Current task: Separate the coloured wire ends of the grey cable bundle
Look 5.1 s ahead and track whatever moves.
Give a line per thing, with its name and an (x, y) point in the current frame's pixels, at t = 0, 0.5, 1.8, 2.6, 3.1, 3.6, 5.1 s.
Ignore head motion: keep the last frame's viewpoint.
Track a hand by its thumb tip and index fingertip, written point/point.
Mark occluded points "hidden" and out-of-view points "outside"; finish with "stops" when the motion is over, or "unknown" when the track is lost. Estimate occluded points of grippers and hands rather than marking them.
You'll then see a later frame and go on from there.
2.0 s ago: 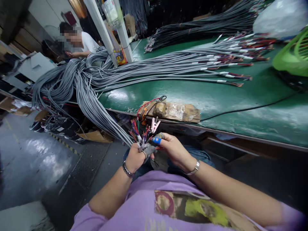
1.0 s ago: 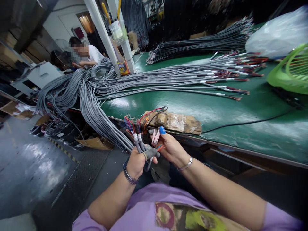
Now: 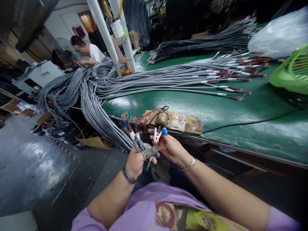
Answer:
left hand: (156, 149)/(157, 155) (158, 149)/(157, 156) (157, 156)/(158, 167) (149, 152)/(151, 157) (153, 154)/(154, 163) (150, 153)/(153, 162) (149, 156)/(151, 163)
right hand: (161, 128)/(154, 136) (164, 125)/(155, 135) (156, 153)/(156, 156) (152, 151)/(155, 154) (151, 143)/(156, 149) (150, 152)/(152, 154) (148, 148)/(151, 152)

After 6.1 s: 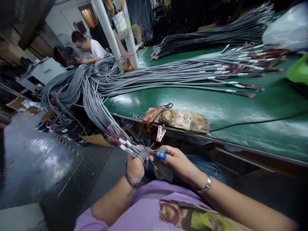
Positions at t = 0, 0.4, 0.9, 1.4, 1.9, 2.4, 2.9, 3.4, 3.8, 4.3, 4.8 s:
left hand: (149, 147)/(150, 154) (157, 148)/(156, 154) (161, 146)/(159, 152) (160, 151)/(158, 158) (160, 146)/(160, 152) (159, 144)/(157, 152) (159, 145)/(158, 152) (156, 146)/(158, 151) (158, 146)/(158, 152) (157, 152)/(158, 161) (154, 150)/(154, 155)
right hand: (158, 153)/(160, 157) (163, 130)/(159, 139) (164, 125)/(157, 133) (163, 129)/(159, 134) (166, 127)/(159, 136) (166, 125)/(156, 132) (166, 124)/(157, 133) (165, 127)/(158, 132) (162, 127)/(158, 132) (159, 151)/(160, 152) (159, 149)/(163, 151)

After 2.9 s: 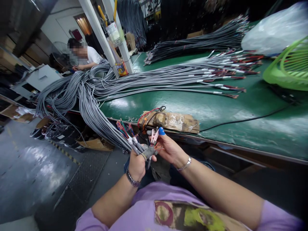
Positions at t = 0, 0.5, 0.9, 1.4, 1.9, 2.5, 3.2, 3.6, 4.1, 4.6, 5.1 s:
left hand: (154, 147)/(153, 153) (151, 148)/(152, 152) (152, 148)/(153, 154) (152, 154)/(154, 162) (149, 152)/(150, 157) (154, 147)/(154, 154) (153, 149)/(153, 154) (153, 148)/(153, 152) (153, 147)/(153, 153) (151, 151)/(152, 157) (152, 146)/(153, 152)
right hand: (159, 126)/(152, 135) (158, 129)/(152, 134) (156, 129)/(152, 134) (153, 153)/(154, 154) (153, 150)/(158, 152) (159, 130)/(156, 139) (159, 127)/(154, 134) (156, 131)/(154, 138) (157, 131)/(153, 133) (157, 129)/(152, 134) (159, 127)/(151, 134)

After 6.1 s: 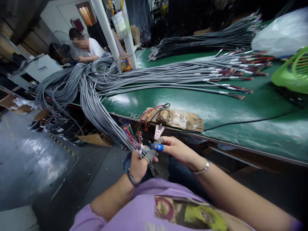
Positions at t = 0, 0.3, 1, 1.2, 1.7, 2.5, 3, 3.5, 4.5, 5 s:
left hand: (155, 150)/(156, 159) (161, 157)/(159, 159) (153, 150)/(154, 156) (151, 148)/(152, 153) (153, 149)/(153, 155) (152, 150)/(153, 154) (158, 145)/(158, 148) (160, 144)/(157, 151) (157, 145)/(158, 150) (157, 144)/(158, 148)
right hand: (156, 148)/(155, 150) (155, 151)/(155, 154) (152, 145)/(154, 150) (152, 146)/(155, 150) (156, 145)/(155, 146) (164, 133)/(160, 139) (164, 127)/(157, 136) (164, 123)/(156, 133) (161, 128)/(159, 135) (164, 124)/(155, 131)

